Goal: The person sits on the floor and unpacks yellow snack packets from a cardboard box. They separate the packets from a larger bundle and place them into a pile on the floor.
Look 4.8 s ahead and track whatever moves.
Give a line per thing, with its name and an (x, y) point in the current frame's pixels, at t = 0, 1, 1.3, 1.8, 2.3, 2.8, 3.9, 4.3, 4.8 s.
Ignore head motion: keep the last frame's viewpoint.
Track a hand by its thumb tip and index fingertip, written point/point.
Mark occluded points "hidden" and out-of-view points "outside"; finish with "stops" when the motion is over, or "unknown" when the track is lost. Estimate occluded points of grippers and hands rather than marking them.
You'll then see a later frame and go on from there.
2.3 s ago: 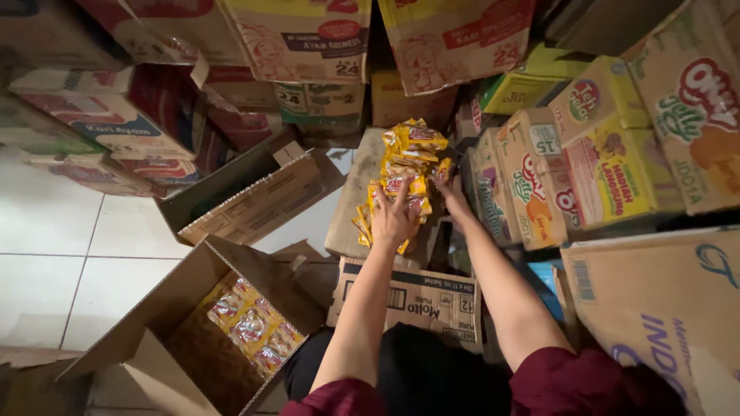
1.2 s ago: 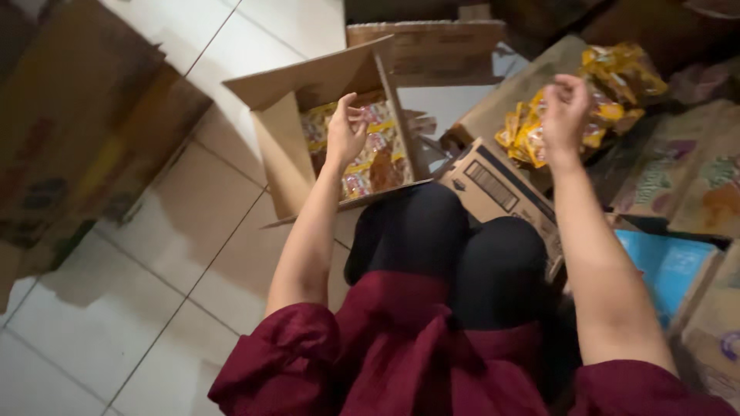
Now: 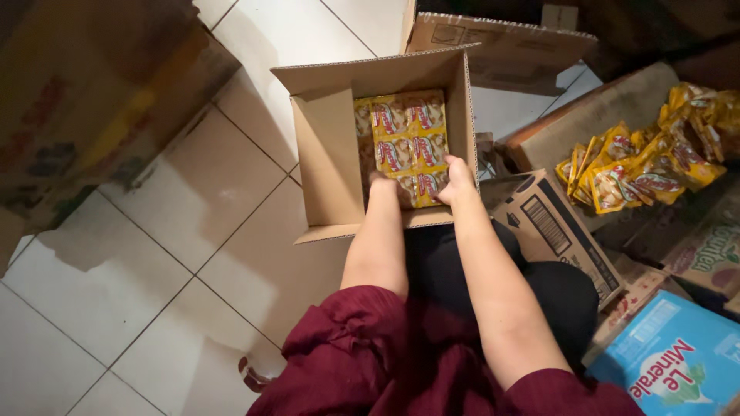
large sheet of yellow Masako sachets: (407, 148) (406, 132) (406, 137) (390, 133) (473, 164) (550, 204) (508, 256) (539, 260) (544, 249)
left hand: (381, 156)/(391, 146) (370, 149)/(377, 144) (374, 144)/(375, 141) (385, 118)/(388, 111) (495, 161)/(494, 145) (574, 258)/(586, 256) (486, 160)/(483, 172) (507, 160)/(505, 178) (504, 147)/(505, 173)
right hand: (438, 138)/(422, 139) (426, 135)/(440, 120) (426, 142)/(445, 116) (499, 123)/(508, 112) (551, 133)/(561, 112) (612, 206)/(622, 178) (546, 215)/(587, 178) (435, 258)/(490, 198) (475, 235)/(493, 202)

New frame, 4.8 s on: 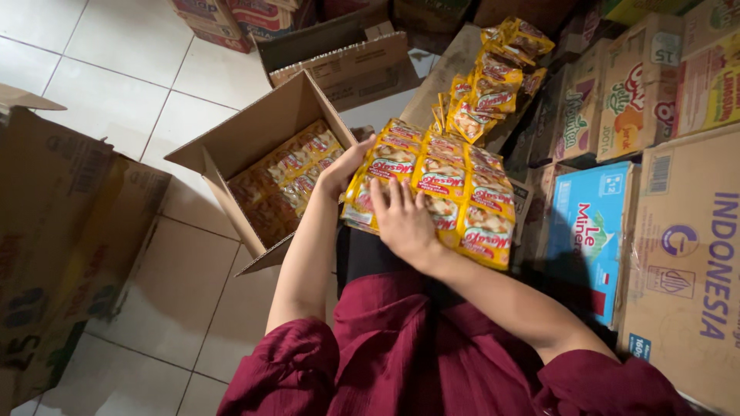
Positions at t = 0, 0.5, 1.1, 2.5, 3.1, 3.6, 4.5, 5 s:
large sheet of yellow Masako sachets: (432, 191) (437, 181) (479, 174) (412, 162) (415, 146) (394, 160) (387, 164) (378, 164)
left hand: (378, 135)/(395, 154) (396, 151)/(398, 156) (364, 154)/(367, 138) (293, 153)/(298, 143) (281, 130)/(288, 130) (284, 146)/(273, 155) (442, 186)/(455, 172) (428, 186)/(434, 180)
right hand: (381, 208)/(379, 176) (479, 134)/(472, 149) (622, 115)/(623, 97) (616, 177)/(610, 166) (580, 157)/(583, 145) (484, 169)/(511, 166) (474, 202)/(458, 169) (477, 195)/(464, 180)

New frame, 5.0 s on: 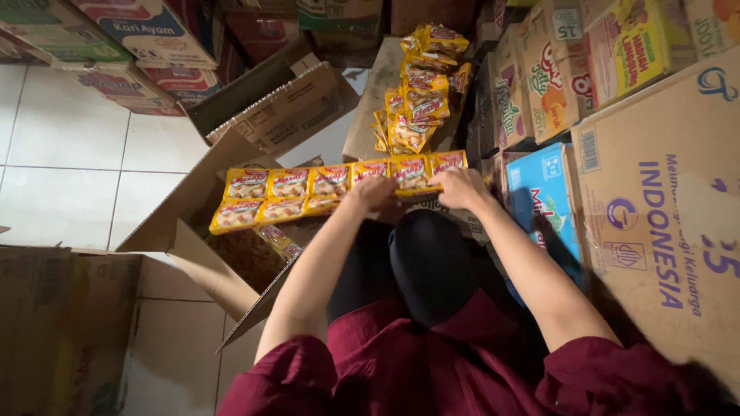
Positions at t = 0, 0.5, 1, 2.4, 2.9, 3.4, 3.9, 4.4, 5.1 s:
left hand: (396, 196)/(401, 187) (403, 197)/(389, 171) (427, 211)/(430, 170) (428, 212)/(427, 193) (429, 217)/(434, 195) (427, 213)/(430, 201) (430, 215)/(429, 204) (427, 210)/(436, 199) (423, 213)/(420, 201)
right hand: (445, 193)/(429, 181) (439, 201)/(416, 157) (433, 210)/(429, 168) (430, 218)/(417, 187) (433, 212)/(436, 202) (427, 212)/(434, 203) (428, 211)/(434, 203) (435, 206)/(425, 194) (435, 215)/(445, 205)

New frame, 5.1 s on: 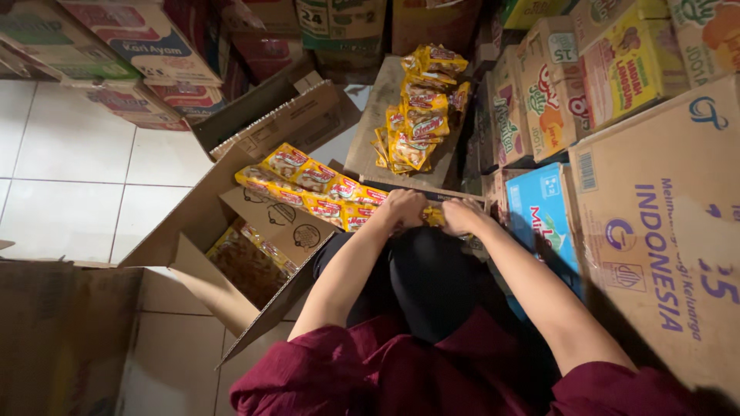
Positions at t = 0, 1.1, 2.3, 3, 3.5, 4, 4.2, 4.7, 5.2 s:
large sheet of yellow Masako sachets: (332, 194) (316, 180) stops
small stack of yellow sachets: hidden hidden (455, 198) (467, 182) (480, 159) (458, 65) (446, 68) (442, 85) (436, 87)
left hand: (426, 224)/(423, 212) (419, 191)/(417, 191) (417, 217)/(426, 210) (413, 214)/(414, 196) (413, 213)/(415, 197) (416, 217)/(417, 198) (417, 218)/(418, 199) (417, 218)/(418, 200) (416, 210)/(413, 184)
right hand: (437, 226)/(448, 216) (443, 196)/(424, 180) (435, 215)/(422, 207) (448, 179)/(469, 163) (483, 139)/(508, 133) (465, 56)/(485, 43) (448, 51)/(465, 48) (446, 65)/(468, 47) (410, 218)/(392, 160)

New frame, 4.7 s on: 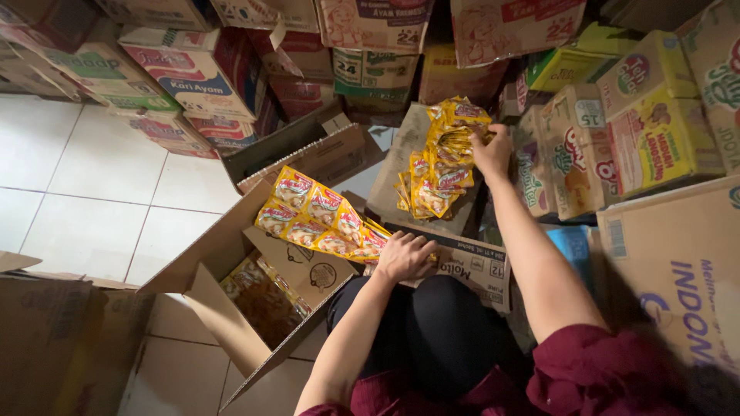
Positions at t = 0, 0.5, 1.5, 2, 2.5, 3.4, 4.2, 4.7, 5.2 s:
large sheet of yellow Masako sachets: (330, 223) (330, 219) (331, 219) (335, 236) (344, 241) stops
small stack of yellow sachets: hidden hidden hidden hidden hidden hidden (458, 255) (495, 230) (514, 165)
left hand: (430, 263)/(432, 245) (429, 255)/(428, 230) (382, 257)/(384, 231) (416, 251)/(413, 227) (428, 251)/(428, 233) (432, 253)/(430, 251) (432, 260)/(434, 243) (427, 250)/(428, 232) (428, 254)/(425, 235)
right hand: (467, 120)/(489, 106) (423, 264)/(409, 205) (430, 256)/(413, 233) (443, 243)/(429, 221) (456, 237)/(443, 228) (447, 247)/(435, 242) (464, 259)/(440, 237) (480, 222)/(484, 217) (510, 152)/(524, 148)

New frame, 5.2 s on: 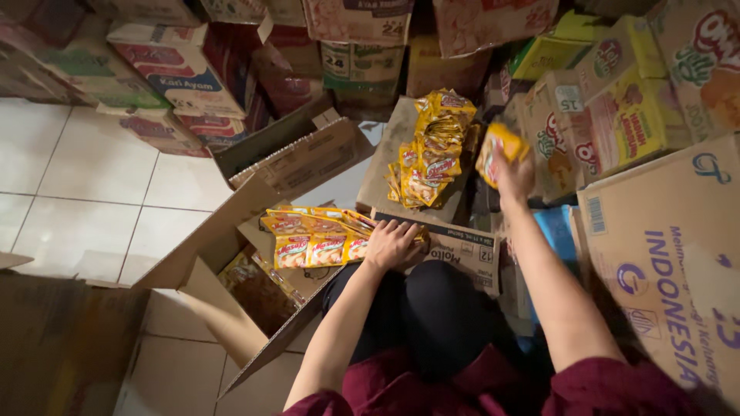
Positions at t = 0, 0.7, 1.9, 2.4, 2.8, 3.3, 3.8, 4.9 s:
large sheet of yellow Masako sachets: (335, 237) (335, 243) (334, 245) (334, 240) (331, 233) (324, 233) (318, 234) (315, 238)
small stack of yellow sachets: (501, 154) (486, 185) (419, 202) stops
left hand: (420, 244)/(417, 226) (420, 249)/(415, 233) (419, 251)/(416, 232) (417, 246)/(412, 218) (403, 254)/(400, 214) (379, 257)/(375, 224) (376, 248)/(376, 226) (383, 241)/(385, 235)
right hand: (496, 141)/(511, 136) (491, 160)/(513, 166) (418, 215)/(409, 191) (430, 224)/(410, 187) (405, 244)/(396, 226) (413, 245)/(403, 227) (399, 240)/(395, 234) (393, 237)/(392, 237)

